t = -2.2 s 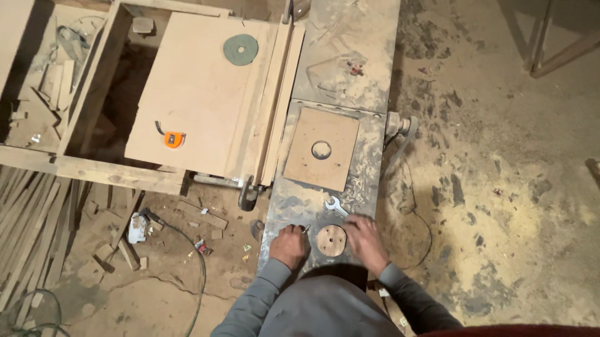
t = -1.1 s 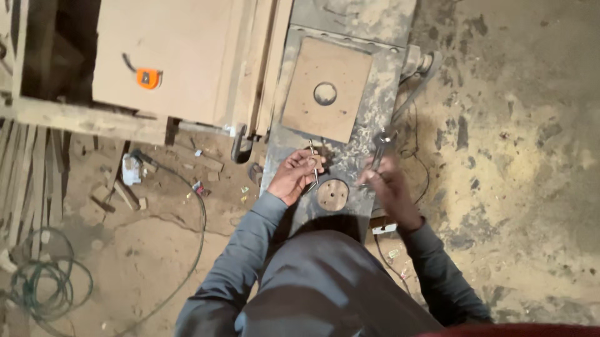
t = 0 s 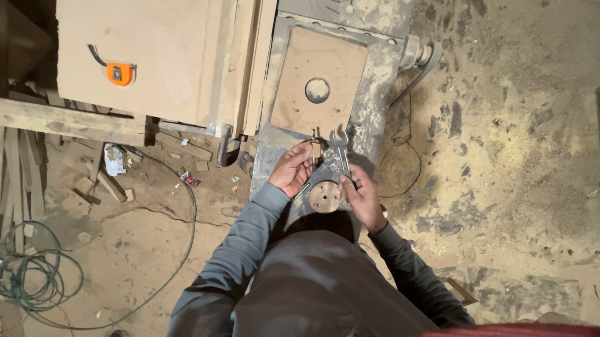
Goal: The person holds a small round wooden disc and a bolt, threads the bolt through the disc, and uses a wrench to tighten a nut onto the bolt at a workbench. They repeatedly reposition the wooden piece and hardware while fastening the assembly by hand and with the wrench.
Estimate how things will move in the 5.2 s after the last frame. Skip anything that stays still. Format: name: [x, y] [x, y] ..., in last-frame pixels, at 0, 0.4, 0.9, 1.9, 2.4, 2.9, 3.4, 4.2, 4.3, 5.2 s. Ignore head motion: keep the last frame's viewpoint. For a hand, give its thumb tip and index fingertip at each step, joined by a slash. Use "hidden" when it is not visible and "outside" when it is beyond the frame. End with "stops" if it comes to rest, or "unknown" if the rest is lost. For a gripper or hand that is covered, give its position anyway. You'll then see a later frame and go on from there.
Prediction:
silver open-end wrench: [345, 164] [346, 163] [349, 155] [329, 126] [336, 127] [336, 128] [336, 127] [338, 229] stops
small wooden block with metal shaft: [315, 151] [316, 149] [313, 135] [313, 128] [317, 125] [317, 125] [317, 127] [290, 184] [290, 189] [302, 211]
left hand: [313, 141]/[316, 138] [314, 138]/[317, 136] [320, 135]/[317, 120] [319, 129]/[313, 122] [319, 131]/[314, 126] [319, 130]/[313, 126] [318, 130]/[314, 124] [283, 184]/[292, 172] [283, 188]/[294, 173] [302, 201]/[311, 203]
right hand: [340, 174]/[336, 159] [340, 174]/[336, 159] [345, 172]/[347, 152] [337, 164]/[336, 138] [342, 164]/[343, 140] [341, 165]/[341, 139] [345, 164]/[343, 142] [288, 191]/[280, 187] [296, 183]/[290, 176] [307, 193]/[303, 181]

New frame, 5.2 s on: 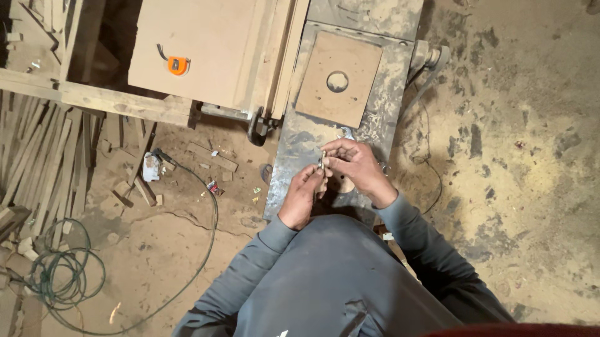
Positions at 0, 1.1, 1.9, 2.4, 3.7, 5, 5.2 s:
round wooden disc with holes: [342, 183] [334, 163] [334, 164] hidden [340, 184] [336, 160] [330, 167]
small wooden block with metal shaft: [321, 182] [341, 212] [334, 205] [325, 195] [325, 191] [339, 215] [338, 217]
metal bolt: [323, 160] [351, 184] [343, 178] [332, 172] [328, 168] [348, 185] [349, 188]
left hand: [320, 172]/[329, 175] [345, 198]/[351, 204] [338, 190]/[344, 196] [329, 181]/[334, 187] [320, 179]/[330, 177] [342, 200]/[350, 207] [343, 200]/[352, 208]
right hand: [326, 160]/[322, 151] [359, 186]/[340, 166] [336, 186]/[329, 171] [351, 181]/[343, 170] [331, 164]/[327, 153] [358, 181]/[344, 164] [358, 188]/[346, 172]

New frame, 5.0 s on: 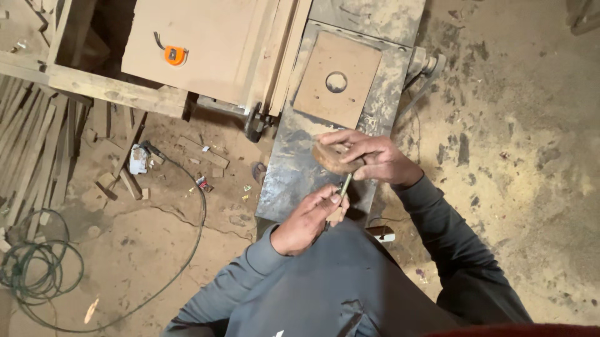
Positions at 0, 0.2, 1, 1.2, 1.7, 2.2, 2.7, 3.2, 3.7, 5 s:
round wooden disc with holes: [335, 158] [329, 165] [329, 167] [331, 170] [332, 173] [332, 175] [332, 177] [331, 177] [331, 179] [335, 176]
small wooden block with metal shaft: [335, 214] [334, 216] [337, 216] [339, 219] [338, 221] [338, 222] [338, 224] [337, 224] [337, 224] [297, 172]
metal bolt: [345, 184] [346, 187] [346, 188] [347, 191] [347, 194] [347, 196] [349, 198] [346, 198] [346, 198] [306, 163]
left hand: [338, 199]/[345, 207] [339, 199]/[347, 208] [340, 199]/[348, 206] [342, 201]/[350, 208] [340, 204]/[350, 209] [340, 204]/[351, 210] [340, 207]/[350, 212] [339, 207]/[349, 210] [339, 206]/[349, 209] [307, 161]/[306, 161]
right hand: [356, 181]/[343, 163] [356, 187]/[345, 171] [353, 181]/[349, 173] [354, 182]/[352, 175] [353, 186]/[353, 180] [353, 187]/[354, 183] [356, 188]/[354, 184] [352, 187]/[350, 184] [351, 187]/[350, 184] [322, 191]/[324, 186]

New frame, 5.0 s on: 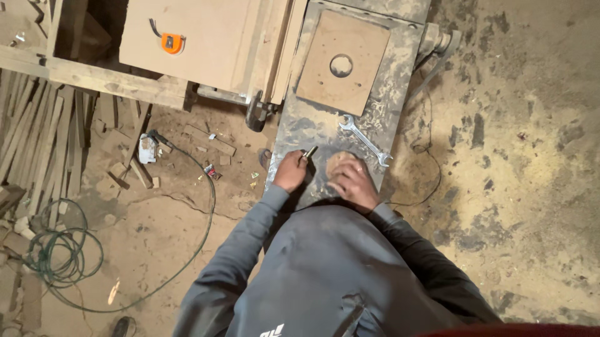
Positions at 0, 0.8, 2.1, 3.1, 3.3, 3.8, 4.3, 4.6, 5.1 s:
silver open-end wrench: [366, 141] [357, 126] [343, 92] [379, 122] [364, 138] [376, 151] stops
small wooden block with metal shaft: [302, 162] [308, 158] [336, 105] [344, 114] [334, 117] [311, 133] [295, 159] [314, 171] [315, 180]
metal bolt: [310, 153] [316, 159] [316, 159] [316, 159] [316, 159] [316, 159] [319, 141] [328, 147] [324, 157]
left hand: [311, 150]/[310, 150] [314, 159]/[318, 145] [327, 93]/[336, 100] [341, 110]/[344, 107] [340, 124]/[340, 113] [308, 139]/[311, 129] [288, 154]/[297, 146] [305, 165]/[317, 155] [312, 174]/[321, 166]
right hand: [327, 181]/[329, 176] [364, 147]/[357, 129] [357, 128]/[354, 95] [374, 133]/[376, 122] [366, 147]/[366, 132] [332, 167]/[330, 157] [320, 151]/[314, 133] [329, 153]/[330, 131] [326, 163]/[328, 142]

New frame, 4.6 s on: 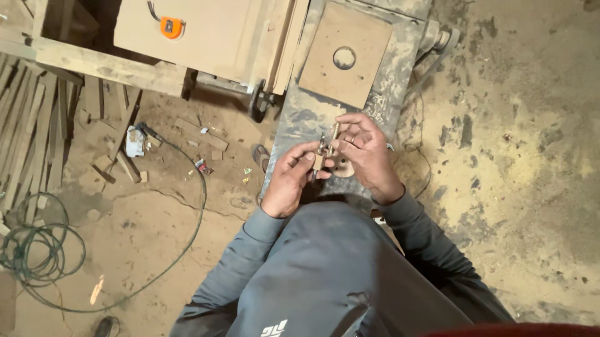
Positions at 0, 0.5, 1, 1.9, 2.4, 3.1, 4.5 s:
round wooden disc with holes: [344, 168] [344, 168] [344, 168] [341, 163] [340, 160] [339, 150] [333, 167]
small wooden block with metal shaft: [319, 161] [321, 169] [326, 176] [330, 187] [332, 202] [332, 202] [309, 135]
metal bolt: [335, 137] [330, 147] [332, 151] [339, 162] [339, 177] [342, 178] [318, 123]
left hand: [310, 155]/[322, 145] [318, 163]/[326, 156] [325, 166]/[330, 170] [328, 175]/[338, 177] [337, 193]/[346, 201] [338, 189]/[344, 198] [316, 132]/[314, 137]
right hand: [335, 142]/[337, 120] [332, 152]/[335, 132] [340, 152]/[342, 128] [343, 165]/[339, 149] [346, 166]/[339, 148] [355, 167]/[338, 150] [332, 180]/[329, 170]

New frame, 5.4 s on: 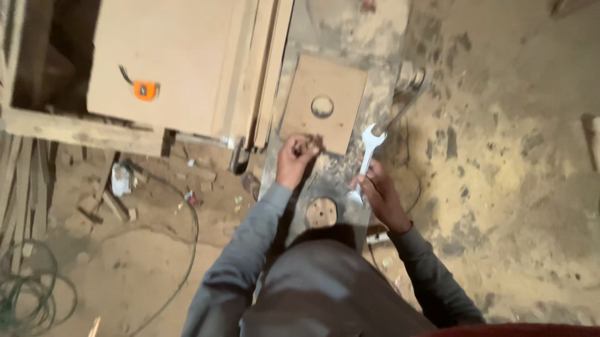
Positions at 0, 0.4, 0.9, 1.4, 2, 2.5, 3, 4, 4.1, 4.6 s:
silver open-end wrench: [366, 163] [333, 145] [327, 143] [330, 145] [342, 165] [335, 168] stops
small wooden block with metal shaft: [310, 146] [317, 141] [319, 144] [319, 143] [313, 146] [296, 182] [307, 216] [315, 224] stops
metal bolt: [308, 176] [310, 181] hidden hidden hidden hidden [322, 200] [322, 215] [324, 215] [324, 219]
left hand: [319, 146]/[312, 135] [323, 139]/[318, 131] [322, 143]/[317, 135] [322, 144]/[318, 137] [317, 147]/[311, 136] [294, 184]/[291, 172] [303, 220]/[307, 199] [313, 223]/[322, 213] [313, 223]/[322, 215] [315, 216]/[319, 218]
right hand: [362, 184]/[357, 168] [341, 174]/[342, 148] [341, 177]/[338, 148] [339, 178]/[338, 151] [355, 188]/[350, 169] [319, 192]/[308, 185] [327, 193]/[326, 175] [327, 209]/[325, 193] [326, 209]/[324, 193] [323, 215]/[330, 212]

